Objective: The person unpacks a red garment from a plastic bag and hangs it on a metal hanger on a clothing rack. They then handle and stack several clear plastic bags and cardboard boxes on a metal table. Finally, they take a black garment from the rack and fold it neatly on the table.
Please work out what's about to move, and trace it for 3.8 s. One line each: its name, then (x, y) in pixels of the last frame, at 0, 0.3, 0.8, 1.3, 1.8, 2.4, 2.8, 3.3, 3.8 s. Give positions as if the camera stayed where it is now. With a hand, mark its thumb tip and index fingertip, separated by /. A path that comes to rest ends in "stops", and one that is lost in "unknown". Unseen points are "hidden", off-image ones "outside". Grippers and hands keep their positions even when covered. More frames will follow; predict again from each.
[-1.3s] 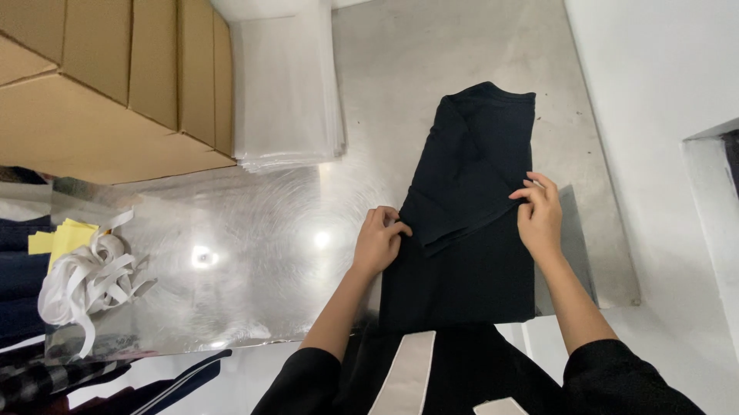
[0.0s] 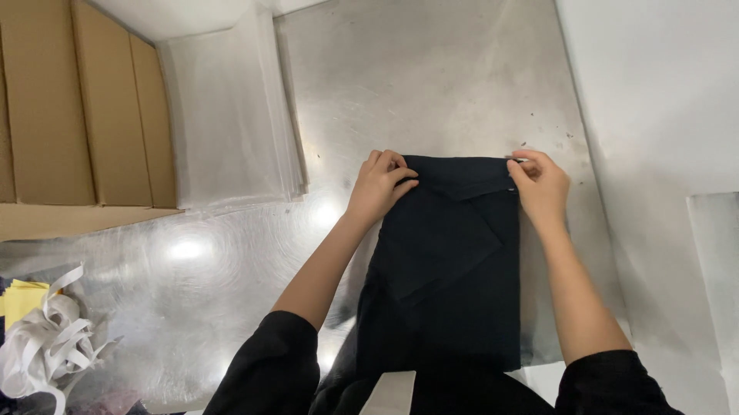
black garment: (445, 263) (439, 267) (440, 287) (440, 293) (439, 318) (430, 332) (421, 349) (432, 357) (438, 342)
left hand: (413, 181)/(411, 178) (410, 180)/(404, 149) (404, 205)/(409, 204) (398, 215)/(399, 194) (388, 258)/(396, 250) (377, 304)/(391, 297) (385, 308)/(388, 295) (400, 312)/(399, 287) (375, 317)/(352, 290)
right hand: (510, 165)/(515, 155) (483, 180)/(494, 148) (496, 214)/(491, 212) (496, 219)/(497, 200) (500, 269)/(504, 258) (436, 277)/(443, 246) (437, 298)/(434, 287) (437, 317)/(445, 281) (446, 302)/(446, 275)

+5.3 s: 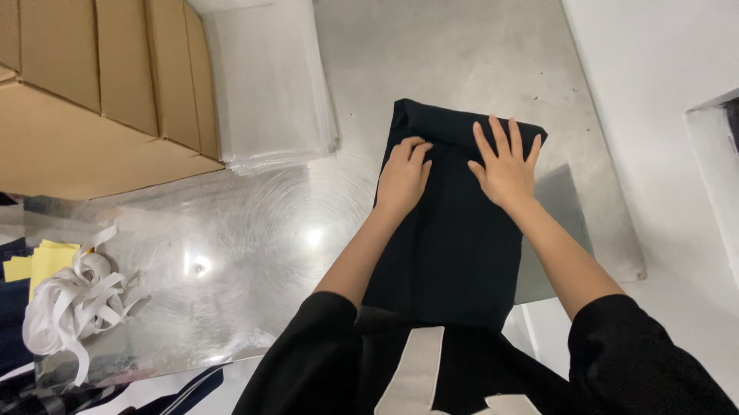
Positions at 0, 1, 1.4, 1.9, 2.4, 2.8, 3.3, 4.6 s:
black garment: (453, 213) (450, 229) (448, 241) (443, 256) (438, 264) (434, 271) (442, 227) (460, 223)
left hand: (428, 161)/(428, 146) (416, 171)/(433, 146) (408, 200)/(417, 176) (414, 224)/(421, 200) (417, 215)/(419, 201) (412, 237)/(417, 218) (419, 204)/(422, 182) (443, 232)/(438, 200)
right hand: (471, 162)/(475, 124) (465, 190)/(456, 162) (455, 177)/(456, 157) (448, 220)/(448, 205) (439, 240)/(442, 206) (439, 256)/(450, 221) (453, 222)/(455, 188) (471, 251)/(450, 220)

